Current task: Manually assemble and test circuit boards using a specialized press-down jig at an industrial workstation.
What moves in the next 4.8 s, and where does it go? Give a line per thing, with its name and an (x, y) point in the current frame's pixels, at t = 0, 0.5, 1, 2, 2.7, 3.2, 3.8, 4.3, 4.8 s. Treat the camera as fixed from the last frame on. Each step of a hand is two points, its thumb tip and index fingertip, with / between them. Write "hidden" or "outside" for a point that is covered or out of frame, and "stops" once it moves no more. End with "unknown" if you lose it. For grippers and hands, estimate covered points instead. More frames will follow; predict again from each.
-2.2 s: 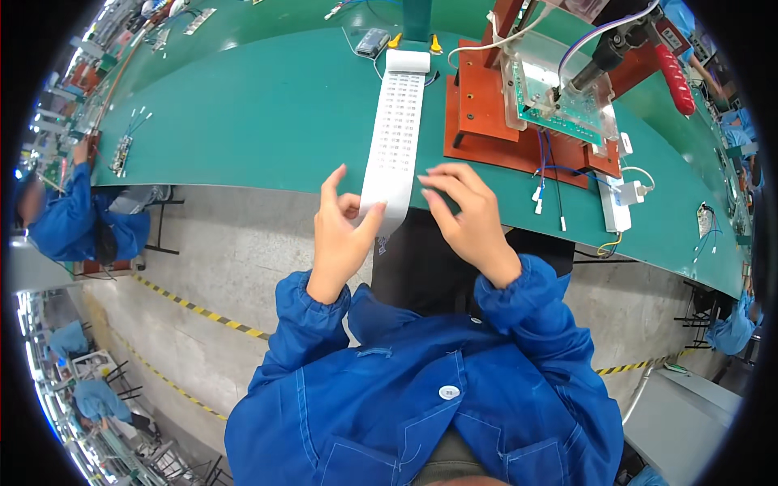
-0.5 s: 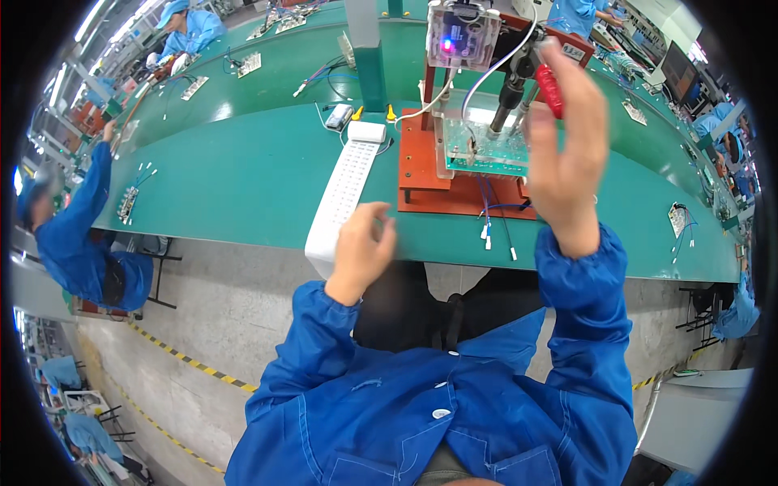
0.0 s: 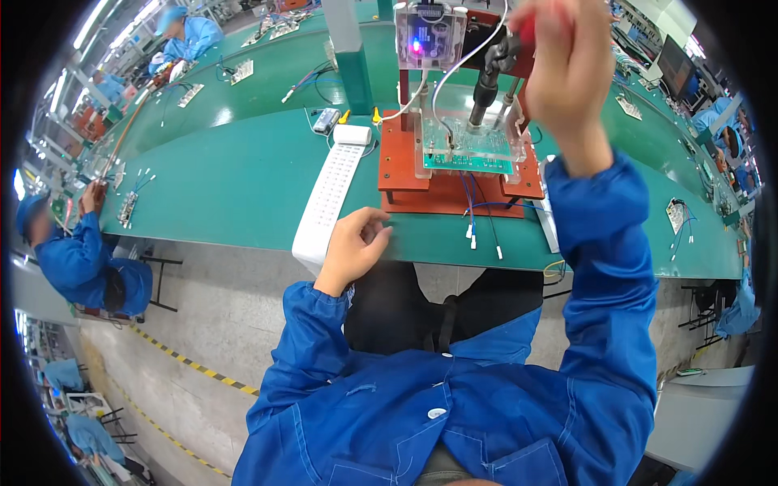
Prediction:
circuit board with wires: (469, 151) (473, 154) (478, 175) (449, 261) stops
left hand: (387, 231)/(385, 219) (385, 225)/(384, 217) (380, 244)/(366, 220) (440, 290)/(439, 224) stops
right hand: (520, 14)/outside (501, 178)/(489, 171) (525, 185)/(508, 161) (487, 247)/(493, 242) stops

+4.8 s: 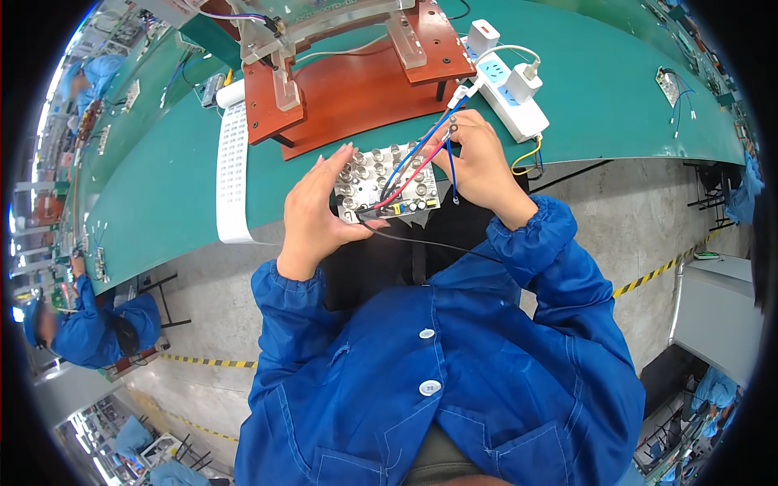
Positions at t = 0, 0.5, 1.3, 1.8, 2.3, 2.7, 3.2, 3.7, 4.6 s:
circuit board with wires: (388, 183) (389, 181) (419, 182) (561, 11) outside outside outside hidden hidden
circuit board with wires: hidden hidden outside outside outside outside outside outside (423, 289)
right hand: (427, 152)/(429, 145) (439, 163)/(434, 145) (462, 218)/(467, 140) (547, 16)/(584, 21) outside outside outside outside (500, 203)/(444, 171)

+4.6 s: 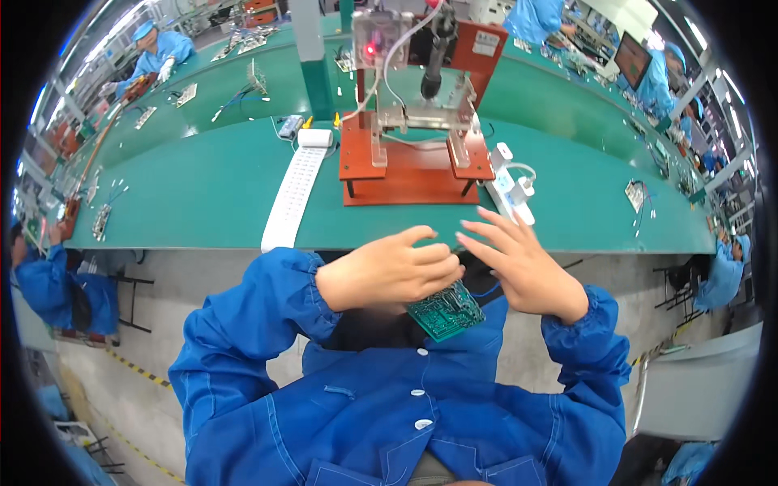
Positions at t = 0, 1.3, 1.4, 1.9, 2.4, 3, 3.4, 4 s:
circuit board with wires: (445, 309) (433, 142) (433, 142) (431, 144) (435, 141) (421, 141) stops
left hand: (412, 299)/(459, 266) (382, 11)/outside outside outside (461, 48)/(448, 45) (298, 244)/(261, 220) (297, 240)/(259, 207) (296, 232)/(278, 196)
right hand: (497, 267)/(467, 237) (415, 150)/(400, 163) (414, 149)/(395, 155) (405, 155)/(397, 143) (400, 156)/(391, 148) (468, 243)/(464, 234) (336, 249)/(329, 239) (300, 224)/(295, 216)

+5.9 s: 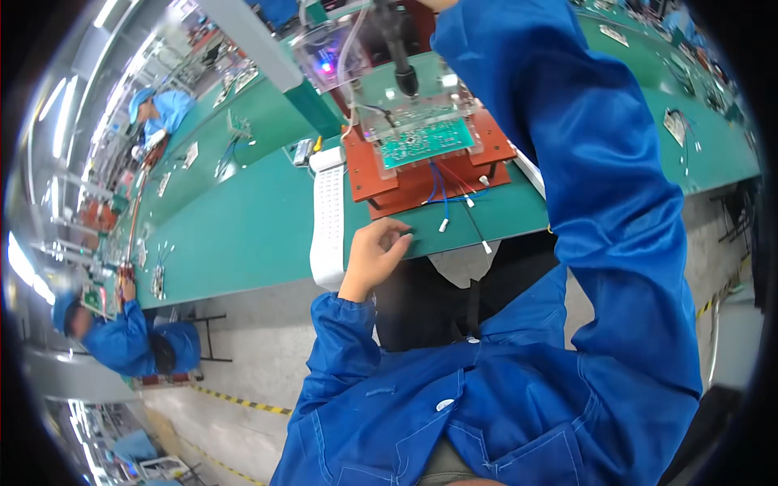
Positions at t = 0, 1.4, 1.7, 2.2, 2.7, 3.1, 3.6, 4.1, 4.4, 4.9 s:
circuit board with wires: (425, 142) (455, 246) (453, 247) (451, 247) (449, 245) (446, 243) (503, 224) (566, 79) hidden hidden
left hand: (407, 237)/(405, 229) (451, 277)/(438, 216) (451, 280)/(435, 217) (449, 277)/(434, 217) (446, 274)/(433, 215) (440, 271)/(430, 215) (426, 264)/(412, 224) (418, 259)/(417, 248) (414, 261)/(412, 251) (536, 300)/(530, 291)
right hand: outside (484, 210)/(482, 200) (479, 221)/(484, 216) (477, 220)/(479, 215) (480, 223)/(483, 212) (476, 248)/(464, 208) (534, 253)/(543, 189) (560, 88)/(586, 76) (519, 67)/(518, 53) (522, 74)/(516, 75)

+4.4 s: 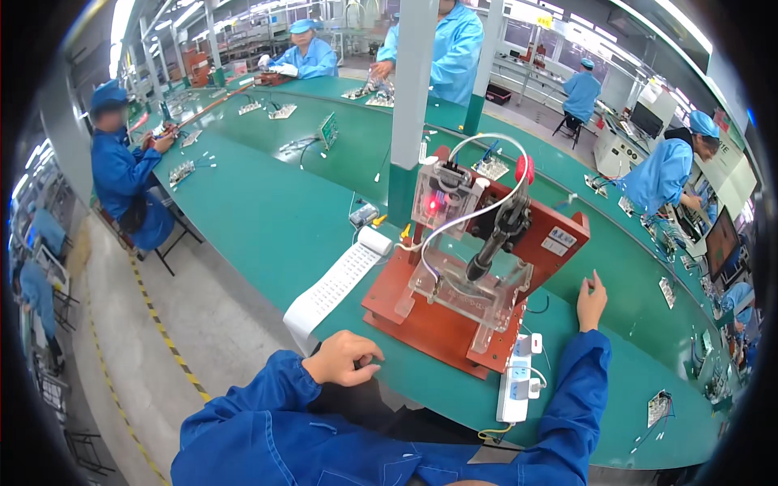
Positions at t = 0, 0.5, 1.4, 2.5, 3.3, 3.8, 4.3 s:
left hand: (372, 369)/(377, 361) (431, 468)/(433, 459) (412, 464)/(411, 461) (416, 477)/(422, 470) (422, 472)/(424, 474) (433, 476)/(434, 478) (402, 466)/(407, 456)
right hand: (584, 283)/(594, 271) (580, 294)/(576, 291) (524, 332)/(534, 326) (552, 320)/(557, 326) (549, 312)/(551, 312) (548, 313)/(557, 321) (530, 298)/(538, 315)

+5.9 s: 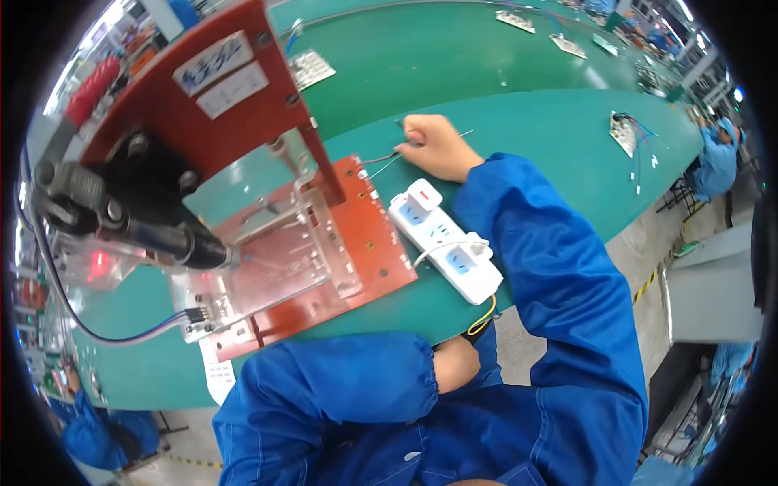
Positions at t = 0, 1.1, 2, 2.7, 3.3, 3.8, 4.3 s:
thin white wire: (399, 157) (389, 147) (421, 180) (409, 188) (444, 188) (416, 186) (411, 173)
left hand: (424, 373)/(422, 369) (447, 379)/(442, 375) (459, 365)/(453, 360) (456, 365)/(452, 359) (451, 372)/(446, 366) (430, 393)/(428, 396) (426, 392)/(424, 396)
right hand: (398, 149)/(426, 139) (416, 136)/(426, 151) (418, 137)/(409, 152) (402, 140)/(388, 152) (419, 141)/(401, 149) (401, 136)/(383, 143) (406, 127)/(387, 136)

